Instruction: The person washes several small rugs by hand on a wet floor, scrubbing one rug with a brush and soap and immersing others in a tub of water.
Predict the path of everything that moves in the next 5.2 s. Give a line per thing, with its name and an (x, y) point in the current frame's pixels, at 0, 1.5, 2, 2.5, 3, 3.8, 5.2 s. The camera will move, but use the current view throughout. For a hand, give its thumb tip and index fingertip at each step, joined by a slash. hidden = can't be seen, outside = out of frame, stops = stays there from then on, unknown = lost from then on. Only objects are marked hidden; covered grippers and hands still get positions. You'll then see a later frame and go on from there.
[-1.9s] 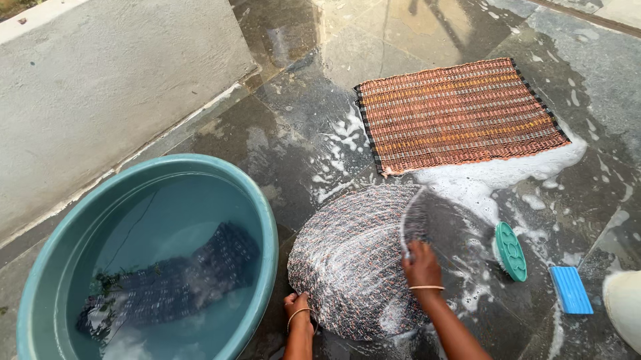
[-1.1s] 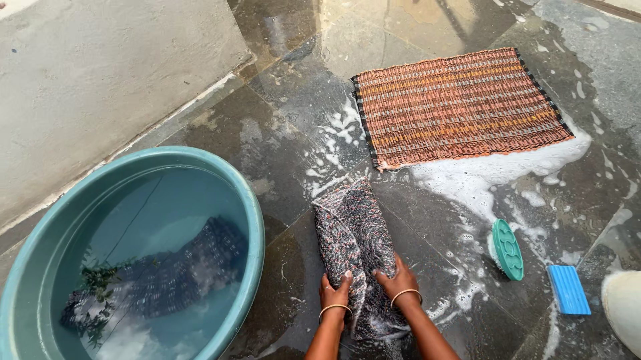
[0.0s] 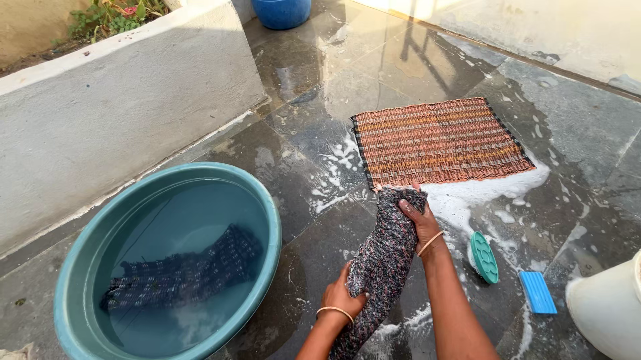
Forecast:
round dark speckled braided rug: (383, 262) (358, 229) (357, 210) (340, 215) (342, 207) (389, 214) (320, 271)
left hand: (366, 299)/(346, 263) (374, 231)/(362, 224) (375, 210)/(368, 203) (389, 246)/(382, 223) (358, 202)/(357, 199) (395, 224)/(394, 215) (320, 289)/(296, 298)
right hand: (407, 202)/(405, 191) (371, 214)/(374, 192) (391, 213)/(394, 206) (375, 192)/(377, 200) (436, 235)/(411, 218) (424, 210)/(409, 208) (390, 271)/(394, 252)

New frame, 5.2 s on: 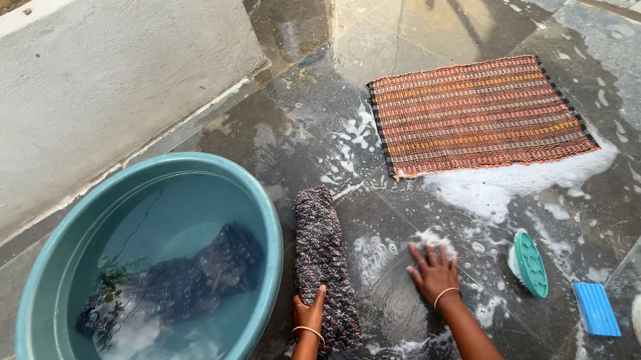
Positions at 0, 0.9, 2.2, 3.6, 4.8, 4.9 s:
round dark speckled braided rug: (324, 265) (348, 184) (565, 270) (538, 286) outside outside
left hand: (323, 288)/(297, 293) (357, 239)/(332, 217) (271, 250)/(255, 217) (274, 252)/(260, 220) stops
right hand: (404, 274)/(409, 250) (373, 229)/(390, 195) (543, 264)/(621, 244) (567, 290)/(552, 250) outside outside

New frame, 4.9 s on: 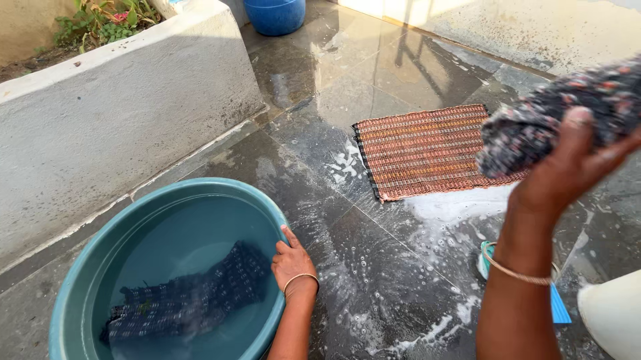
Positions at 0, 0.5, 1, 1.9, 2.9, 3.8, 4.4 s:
round dark speckled braided rug: (571, 115) (361, 254) (578, 175) (388, 220) (384, 224) (354, 243) (534, 131)
right hand: (560, 129)/(613, 107) (383, 290)/(382, 264) (595, 177)/(623, 152) (441, 179)/(418, 173) (413, 246)/(422, 230) (392, 288)/(379, 267) (536, 153)/(572, 135)

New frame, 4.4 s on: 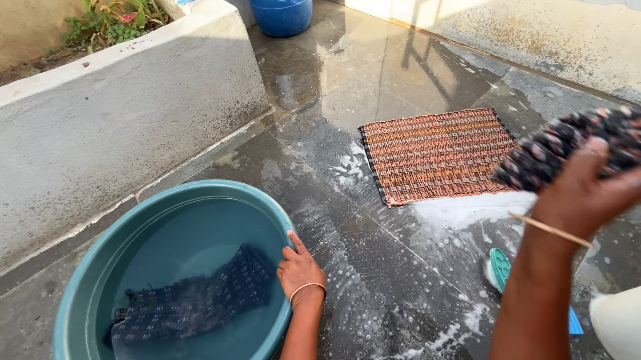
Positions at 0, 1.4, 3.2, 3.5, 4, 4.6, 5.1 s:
round dark speckled braided rug: (566, 145) (363, 245) hidden (380, 214) (358, 233) (247, 223) (302, 238)
left hand: (303, 261)/(287, 232) (301, 259)/(291, 230) (302, 261)/(293, 234) (304, 261)/(294, 233) (310, 261)/(295, 232) (253, 256)/(266, 245) (261, 228)/(253, 213)
right hand: (568, 168)/(609, 150) (396, 294)/(370, 272) unknown

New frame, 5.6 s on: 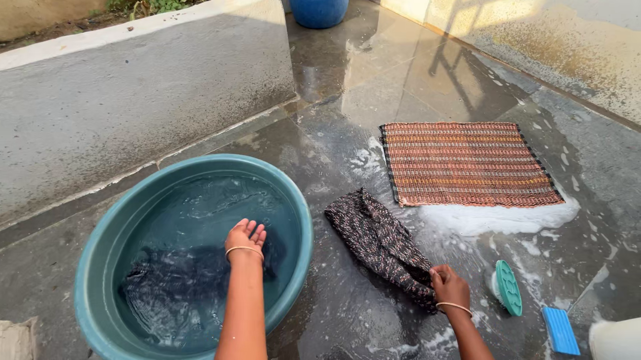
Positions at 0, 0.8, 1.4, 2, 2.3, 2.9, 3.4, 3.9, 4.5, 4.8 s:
round dark speckled braided rug: (383, 245) (402, 249) (382, 254) (378, 251) (400, 236) (386, 249) (385, 269) (390, 269) (460, 199) (440, 219)
left hand: (243, 225)/(246, 220) (370, 220)/(376, 216) (234, 233)/(247, 234) (259, 214)/(260, 210) (232, 249)/(239, 249) (275, 214)/(278, 210) (307, 228)/(320, 230) (333, 313)/(312, 309) (425, 173)/(415, 173) (381, 232)/(373, 230)
right hand: (430, 271)/(431, 271) (404, 262)/(409, 252) (340, 291)/(335, 289) (368, 281)/(368, 257) (378, 278)/(384, 255) (344, 298)/(353, 269) (338, 302)/(334, 280) (347, 338)/(350, 302) (517, 189)/(518, 186) (449, 277)/(452, 275)

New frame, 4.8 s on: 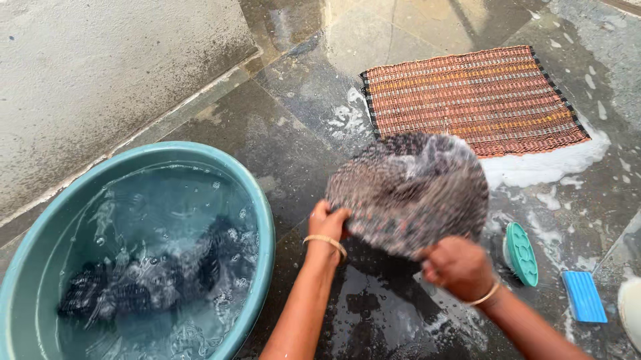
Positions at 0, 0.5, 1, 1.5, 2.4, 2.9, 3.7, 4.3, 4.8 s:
round dark speckled braided rug: (409, 195) (390, 229) (392, 230) (392, 230) (392, 230) (392, 230) (394, 205) (392, 239) (468, 202)
left hand: (348, 210)/(339, 209) (204, 216)/(204, 209) (287, 180)/(304, 177) (199, 223)/(204, 220) (224, 202)/(227, 199) (307, 188)/(320, 178) (352, 205)/(348, 207) (344, 291)/(323, 290) (419, 267)/(395, 246)
right hand: (428, 257)/(431, 255) (374, 271)/(371, 268) (378, 208)/(374, 208) (431, 215)/(436, 206) (467, 211)/(468, 203) (388, 213)/(385, 203) (444, 209)/(448, 208) (455, 254)/(465, 255) (513, 121)/(507, 122)

